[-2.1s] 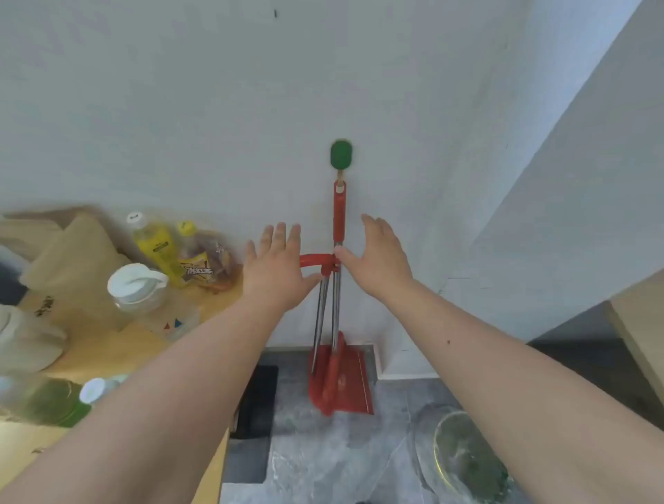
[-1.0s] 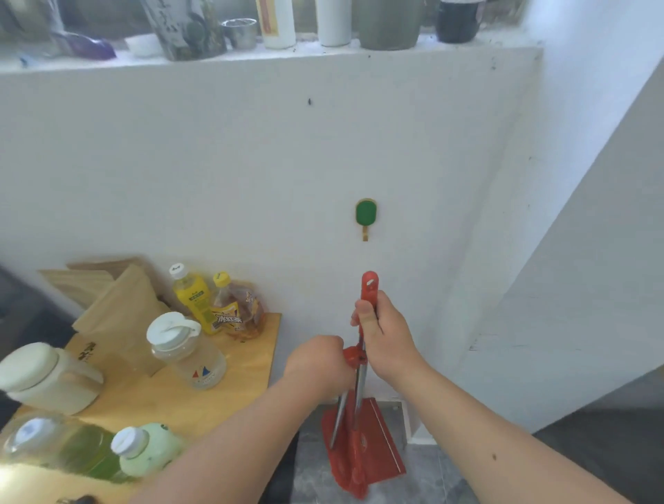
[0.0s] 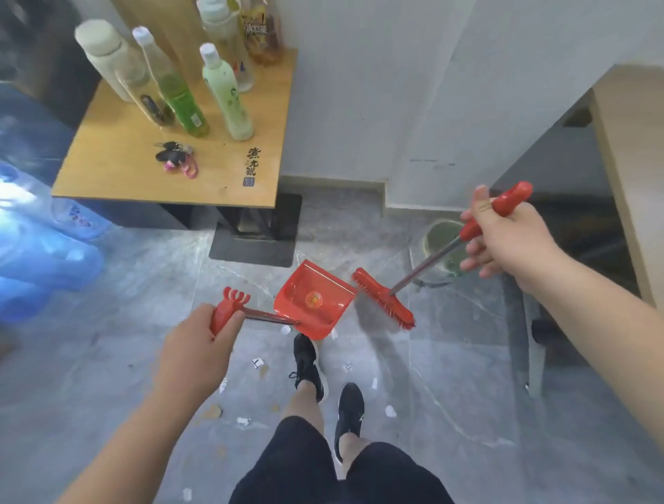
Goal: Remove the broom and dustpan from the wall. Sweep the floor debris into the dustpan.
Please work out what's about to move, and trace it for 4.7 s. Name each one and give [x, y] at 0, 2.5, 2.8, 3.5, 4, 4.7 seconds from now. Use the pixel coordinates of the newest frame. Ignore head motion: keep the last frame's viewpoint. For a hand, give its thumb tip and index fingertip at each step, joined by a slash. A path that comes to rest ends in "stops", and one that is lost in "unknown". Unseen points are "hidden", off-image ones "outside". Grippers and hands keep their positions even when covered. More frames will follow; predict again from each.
red broom with metal shaft: [427, 264] [336, 443] [283, 492] [246, 433] outside [159, 450]
red long-handled dustpan: [309, 301] hidden outside outside outside outside
right hand: [474, 184]/[463, 225] [340, 503]/[345, 499] outside [256, 486]/[266, 469] outside [171, 493]/[181, 482]

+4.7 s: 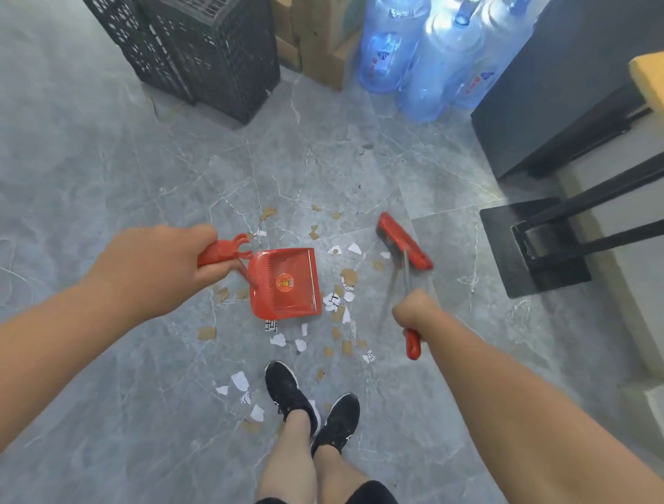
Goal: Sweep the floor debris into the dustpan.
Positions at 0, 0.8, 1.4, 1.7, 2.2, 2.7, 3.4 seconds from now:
red broom with metal shaft: [407, 274] [364, 196] [387, 288] [321, 246] [321, 313] [289, 348] [327, 389]
red long-handled dustpan: [280, 283] [291, 236] [290, 320] [264, 386] [248, 463] outside outside
left hand: [238, 263]/[194, 263] [246, 225]/[203, 234] [248, 333]/[197, 380] [232, 404]/[188, 461] [237, 485]/outside outside outside
right hand: [405, 313]/[408, 316] [392, 218]/[392, 221] [442, 304]/[436, 307] [360, 266]/[358, 262] [373, 326]/[364, 320] [363, 358]/[348, 353] [396, 368]/[375, 370]

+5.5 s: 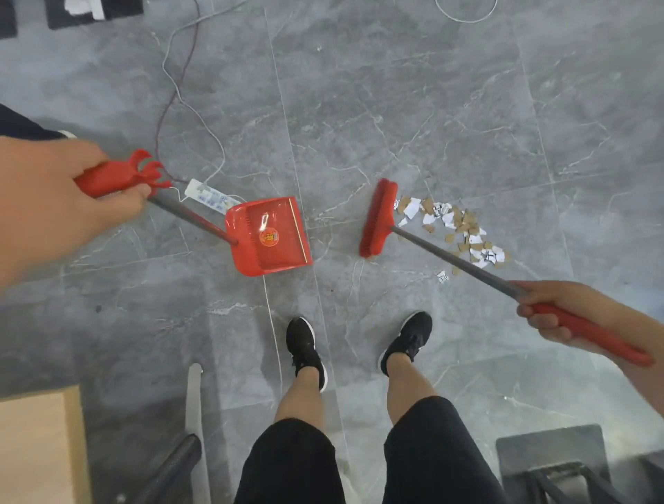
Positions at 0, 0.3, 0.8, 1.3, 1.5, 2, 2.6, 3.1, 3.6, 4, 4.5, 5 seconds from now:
red broom with metal shaft: [456, 261] [403, 285] [456, 319] [561, 288] [602, 283] [660, 271] [546, 257] [547, 292] [526, 224] [553, 202] [489, 210] [429, 241]
red long-handled dustpan: hidden hidden hidden [439, 262] [521, 255] [554, 197] [491, 170] [483, 198] [479, 190] [455, 172] [439, 177] [405, 173]
paper and cardboard scraps: [456, 229] [456, 229] [456, 229] [456, 229] [456, 229] [456, 229] [555, 178] [561, 198] [529, 177] [490, 173] [480, 171] [415, 178]
right hand: [515, 303]/[492, 286] [463, 338]/[439, 315] [524, 361]/[499, 341] [609, 308]/[604, 306] [655, 313]/[646, 309] outside [547, 312]/[541, 307] [518, 327]/[527, 313] [506, 260]/[511, 251] [548, 249]/[542, 249] [486, 261]/[479, 256] [439, 308]/[427, 278]

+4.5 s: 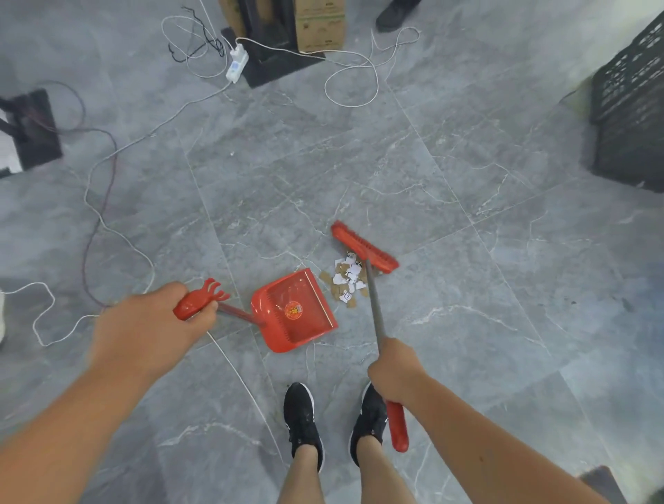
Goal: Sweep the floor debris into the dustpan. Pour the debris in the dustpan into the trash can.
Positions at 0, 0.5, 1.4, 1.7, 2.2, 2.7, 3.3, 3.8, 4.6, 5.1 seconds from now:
red broom with metal shaft: [375, 307] [313, 363] [299, 351] [284, 342] [275, 365] [321, 356] [381, 366] outside outside outside
red long-handled dustpan: [289, 311] [255, 315] [231, 329] [225, 332] [224, 338] [221, 341] [281, 324] [594, 342] outside outside
paper and cardboard scraps: [348, 279] [274, 310] [244, 331] [231, 335] [232, 341] [231, 344] [289, 332] [600, 359] outside outside
left hand: [214, 301]/[186, 322] [194, 295]/[163, 317] [202, 299]/[177, 304] [197, 311]/[175, 311] [191, 313]/[166, 321] [151, 330]/[136, 336] [240, 277]/[218, 273] [592, 258]/[553, 237] outside outside
right hand: [381, 366]/[379, 355] [330, 446]/[315, 409] [300, 391]/[300, 388] [300, 385]/[300, 385] [276, 411]/[277, 404] [318, 413]/[319, 405] [387, 425]/[387, 426] outside outside outside

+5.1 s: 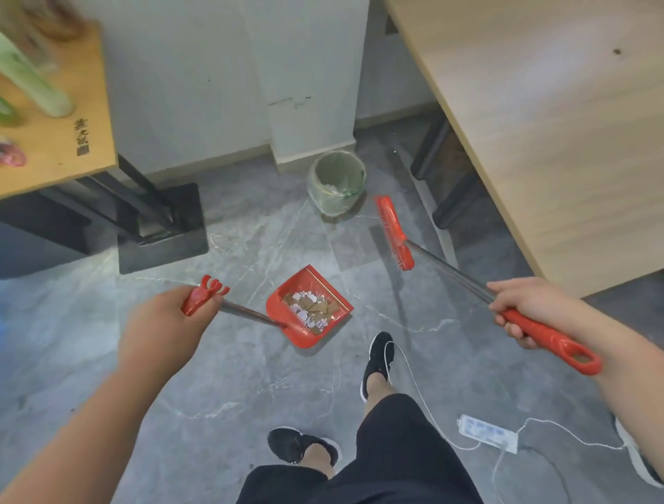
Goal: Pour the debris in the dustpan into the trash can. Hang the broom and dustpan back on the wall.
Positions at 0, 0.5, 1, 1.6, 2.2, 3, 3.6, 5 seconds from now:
red broom with metal shaft: [452, 272] [482, 176] [437, 95] [400, 93] [402, 95] [411, 108] [417, 94] outside
red long-handled dustpan: [305, 308] [370, 158] [359, 45] [351, 44] [347, 61] [365, 58] [364, 50] outside
paper and cardboard scraps: [310, 310] [376, 159] [367, 53] [358, 54] [353, 70] [379, 102] [334, 182] [334, 182]
left hand: [221, 293]/[205, 321] [277, 133]/[269, 143] [329, 5]/[313, 13] [347, 63]/[331, 60] [334, 119]/[326, 108] [344, 110]/[350, 112] [348, 60]/[330, 57] outside
right hand: [490, 309]/[481, 282] [527, 210]/[510, 189] [457, 119]/[459, 118] [415, 104]/[411, 99] [418, 108]/[412, 102] [427, 115]/[422, 111] [436, 106]/[428, 105] outside

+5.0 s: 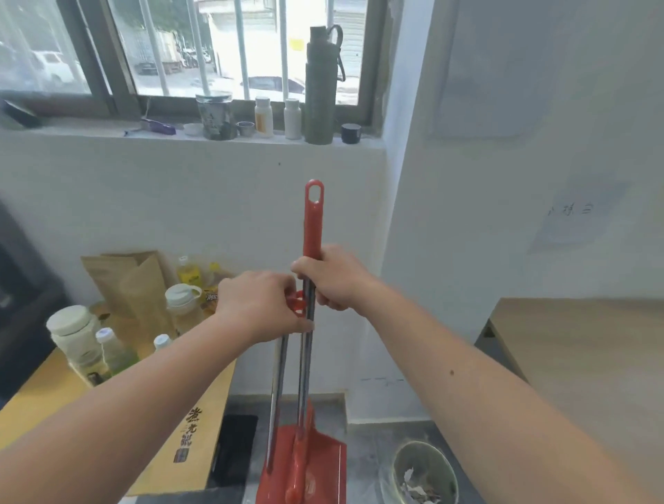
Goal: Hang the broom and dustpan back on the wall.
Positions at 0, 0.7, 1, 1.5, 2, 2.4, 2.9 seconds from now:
red broom with metal shaft: [306, 348] [321, 268] [303, 269] [303, 281] [307, 294] stops
red long-handled dustpan: [299, 462] [306, 300] [311, 326] [297, 319] [297, 324] [291, 322] [296, 312]
left hand: [317, 318]/[290, 305] [322, 248]/[305, 252] [309, 253]/[292, 253] [297, 270]/[296, 276] [300, 280]/[300, 284] stops
right hand: [299, 266]/[304, 276] [305, 228]/[313, 234] [287, 229]/[294, 237] [295, 249]/[299, 259] [302, 260]/[306, 272] [303, 267]/[306, 277] [303, 268]/[305, 278]

